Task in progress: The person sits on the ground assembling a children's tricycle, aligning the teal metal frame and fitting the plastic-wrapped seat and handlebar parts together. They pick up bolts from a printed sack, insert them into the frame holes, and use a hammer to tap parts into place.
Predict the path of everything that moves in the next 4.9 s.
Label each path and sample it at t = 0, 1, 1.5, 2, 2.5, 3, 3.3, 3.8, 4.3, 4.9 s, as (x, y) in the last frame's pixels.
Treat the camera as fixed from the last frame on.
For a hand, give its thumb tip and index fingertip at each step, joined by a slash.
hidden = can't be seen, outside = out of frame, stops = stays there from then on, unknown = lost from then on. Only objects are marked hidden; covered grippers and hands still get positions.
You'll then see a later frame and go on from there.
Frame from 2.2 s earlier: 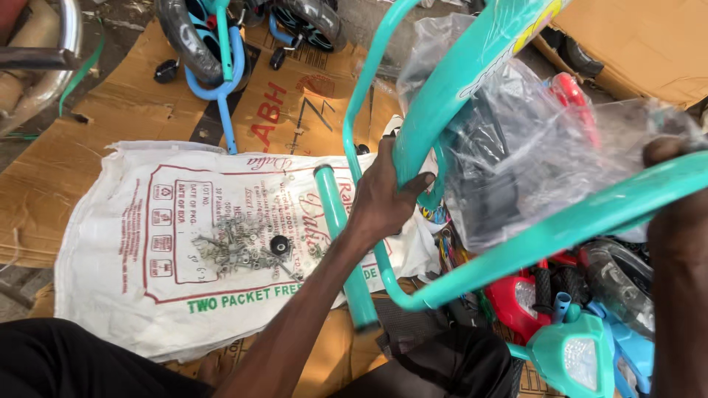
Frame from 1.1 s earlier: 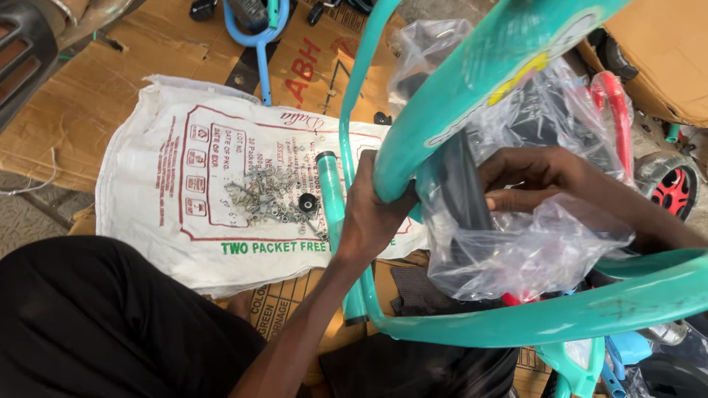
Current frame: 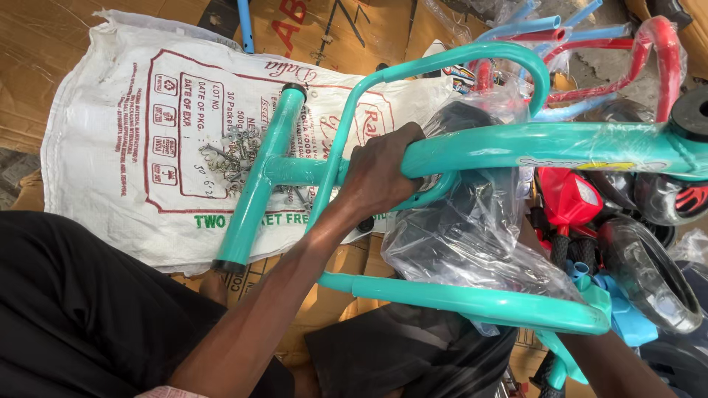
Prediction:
teal metal tricycle frame: (454, 151) (437, 152) (430, 141) (430, 159) (427, 150) (429, 153) (425, 162) stops
black seat in clear plastic wrap: (476, 199) (475, 209) (483, 201) (475, 222) (474, 215) (457, 213) (448, 221) (455, 222) (459, 223) (466, 220)
left hand: (419, 174)/(419, 149) (419, 220)/(408, 200) (420, 215)/(407, 189) (413, 228)/(396, 219) (394, 214)/(392, 208) (392, 215)/(395, 209) (388, 225)/(396, 208) (390, 221)/(396, 210) (393, 224)/(397, 207) (391, 225)/(394, 196)
right hand: (491, 248)/(490, 227) (510, 273)/(507, 256) (539, 294)/(533, 277) (529, 305)/(522, 292) (513, 288)/(507, 277) (486, 241)/(486, 229) (489, 244)/(478, 245) (484, 224)/(481, 221) (487, 235)/(486, 230) (492, 247)/(492, 239)

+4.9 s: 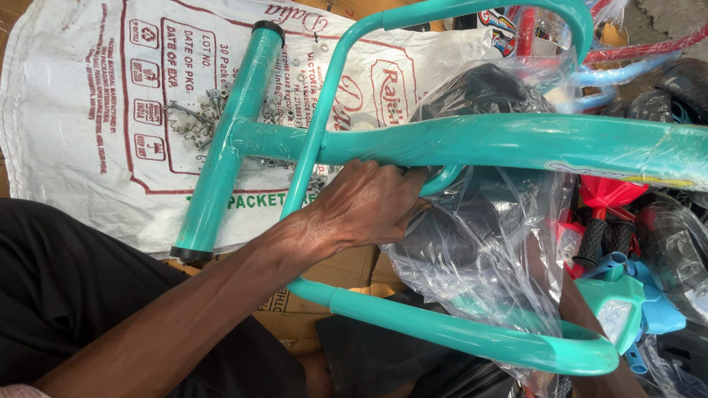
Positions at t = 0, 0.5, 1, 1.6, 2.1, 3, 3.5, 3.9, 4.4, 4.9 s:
teal metal tricycle frame: (454, 140) (454, 136) (452, 138) (489, 36) (484, 18) outside outside outside outside outside
black seat in clear plastic wrap: (487, 193) (486, 190) (482, 192) (556, 111) (533, 89) (546, 61) (536, 69) (515, 42) (517, 30) (498, 14)
left hand: (412, 209)/(416, 176) (418, 199)/(415, 178) (403, 195)/(417, 162) (462, 137)/(454, 99) (454, 135)/(452, 104) (457, 124)/(425, 112) (446, 124)/(421, 106) (430, 116)/(404, 80) (421, 117)/(403, 77) (430, 76)/(419, 36)
right hand: (514, 224)/(514, 215) (515, 229)/(516, 217) (514, 221)/(518, 205) (615, 158)/(623, 116) (558, 105)/(565, 108) (619, 126)/(651, 54) (581, 114)/(591, 86) (546, 103)/(562, 64) (583, 113)/(580, 63) outside

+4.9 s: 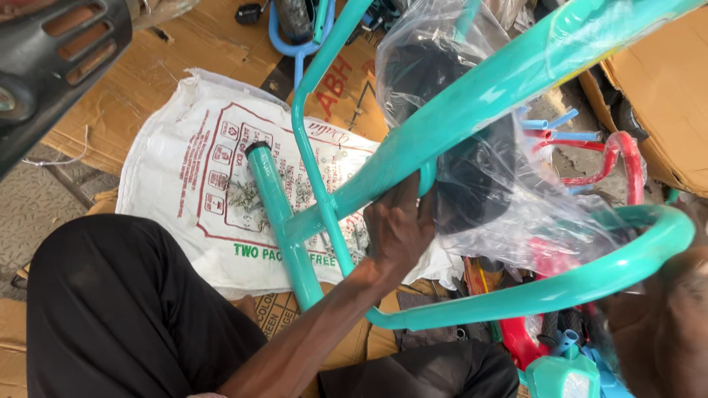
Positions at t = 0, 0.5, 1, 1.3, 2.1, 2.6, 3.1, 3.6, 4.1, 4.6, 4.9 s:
teal metal tricycle frame: (437, 130) (460, 58) (466, 100) (481, 85) (481, 92) (477, 90) (470, 100) (437, 88) (432, 83) (413, 87) (419, 83)
black seat in clear plastic wrap: (470, 155) (547, 29) (452, 37) (451, 19) (471, 36) (465, 38) (460, 45) (447, 44) (463, 63) (449, 68) (454, 63)
left hand: (430, 183)/(425, 160) (476, 106)/(470, 87) (472, 156)/(452, 138) (409, 92)/(409, 77) (399, 52)/(408, 45) (396, 59)/(428, 25) (421, 90)/(402, 50) (414, 82)/(379, 37) (416, 73)/(385, 35) (404, 73)/(394, 29) (426, 73)/(431, 20)
right hand: (637, 275)/(651, 225) (703, 81)/outside (581, 78)/(598, 38) (571, 66)/(585, 31) (575, 65)/(590, 37) (572, 66)/(591, 33) (573, 69)/(593, 34) (635, 70)/(648, 66) (438, 117)/(430, 108) (436, 97)/(424, 85) (436, 88)/(421, 80)

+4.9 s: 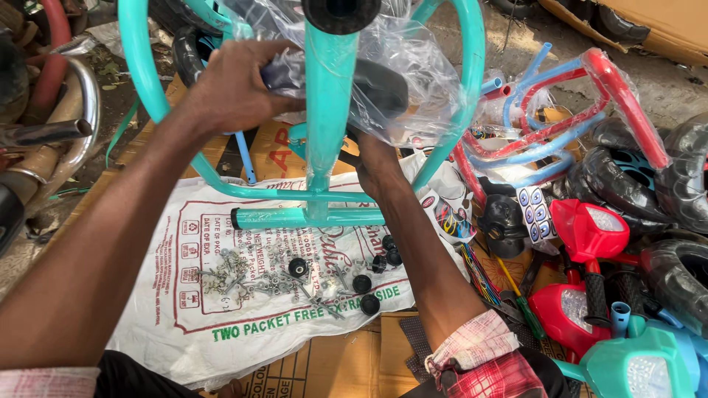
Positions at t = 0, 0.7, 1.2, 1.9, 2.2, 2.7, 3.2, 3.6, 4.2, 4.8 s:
teal metal tricycle frame: (326, 116) (325, 115) (326, 118) (333, 141) (331, 138) (325, 137) (275, 151) (267, 167) (297, 171) (312, 177)
black seat in clear plastic wrap: (348, 83) (351, 86) (350, 96) (355, 102) (353, 100) (355, 99) (298, 61) (290, 93) (322, 97) (349, 96)
left hand: (312, 111)/(299, 61) (304, 114)/(298, 55) (303, 131)/(311, 74) (382, 63)/(358, 26) (368, 66)/(344, 38) (363, 61)/(333, 48) outside/(190, 13) (169, 38)/(195, 56) (220, 55)/(247, 59) (249, 73)/(275, 61)
right hand: (350, 110)/(339, 107) (346, 110)/(345, 102) (360, 113)/(349, 102) (370, 115)/(357, 106) (360, 119)/(350, 116) (359, 123)/(352, 117) (353, 131)/(340, 122) (335, 141)/(328, 141) (359, 148)/(358, 144) (377, 155)/(377, 150)

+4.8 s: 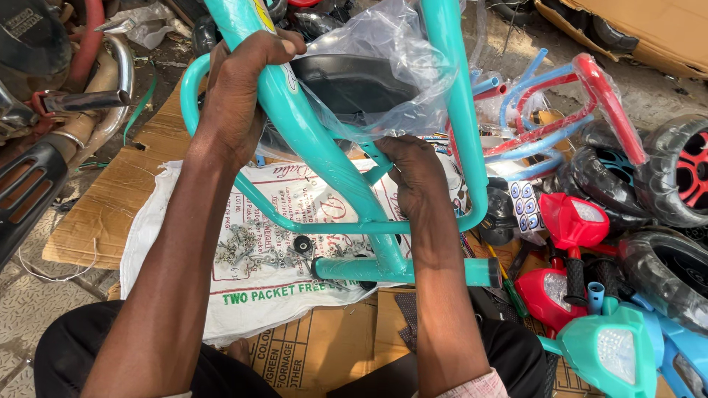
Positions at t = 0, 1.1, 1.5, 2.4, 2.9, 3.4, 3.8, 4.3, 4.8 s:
teal metal tricycle frame: (323, 155) (333, 163) (331, 167) (332, 171) (336, 166) (333, 168) (346, 175) (341, 168) (341, 168)
black seat in clear plastic wrap: (360, 83) (371, 89) (368, 91) (372, 107) (377, 92) (361, 86) (381, 89) stops
left hand: (280, 53)/(298, 46) (294, 60)/(302, 58) (294, 54)/(279, 58) (302, 65)/(280, 56) (304, 65)/(281, 64) (299, 76)/(268, 61) (323, 75)/(286, 56) (327, 75)/(293, 82) (321, 74)/(296, 74)
right hand: (381, 141)/(382, 138) (386, 146)/(383, 140) (368, 163)/(375, 162) (369, 165)/(376, 158) (399, 154)/(399, 150) (387, 145)/(390, 141) (394, 141)/(392, 133) (375, 171)/(387, 145) (370, 168)/(380, 152)

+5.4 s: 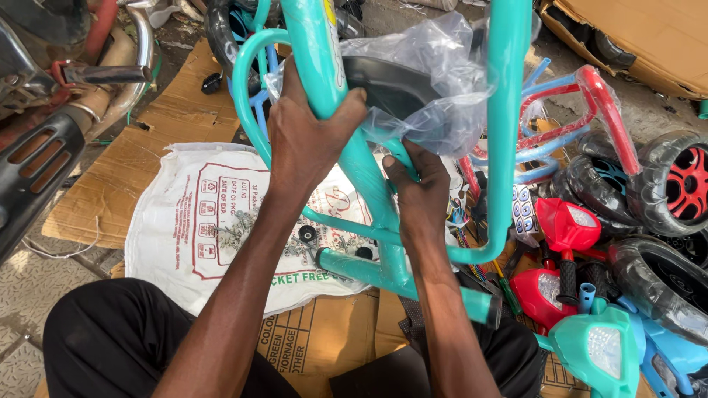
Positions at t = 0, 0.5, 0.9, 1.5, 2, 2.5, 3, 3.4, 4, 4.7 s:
teal metal tricycle frame: (361, 164) (364, 168) (371, 174) (433, 203) (421, 200) (381, 172) (388, 172) (382, 178) (375, 155) (364, 168)
black seat in clear plastic wrap: (404, 88) (410, 95) (417, 97) (515, 154) (505, 142) (428, 190) (411, 189) (403, 187) (402, 144) (397, 156)
left hand: (359, 88)/(326, 62) (356, 94)/(327, 71) (363, 89)/(319, 60) (475, 127)/(442, 93) (492, 102)/(460, 51) (446, 153)/(442, 111) (424, 159)/(401, 119) (377, 218)/(350, 194) (383, 202)/(359, 179) (379, 206)/(351, 186)
right hand: (387, 162)/(400, 144) (389, 166)/(396, 149) (395, 167)/(409, 154) outside (525, 187)/(537, 139) (426, 199)/(428, 203) (425, 207)/(422, 202) (430, 196)/(424, 194) (511, 62)/(484, 89) (413, 110)/(405, 100)

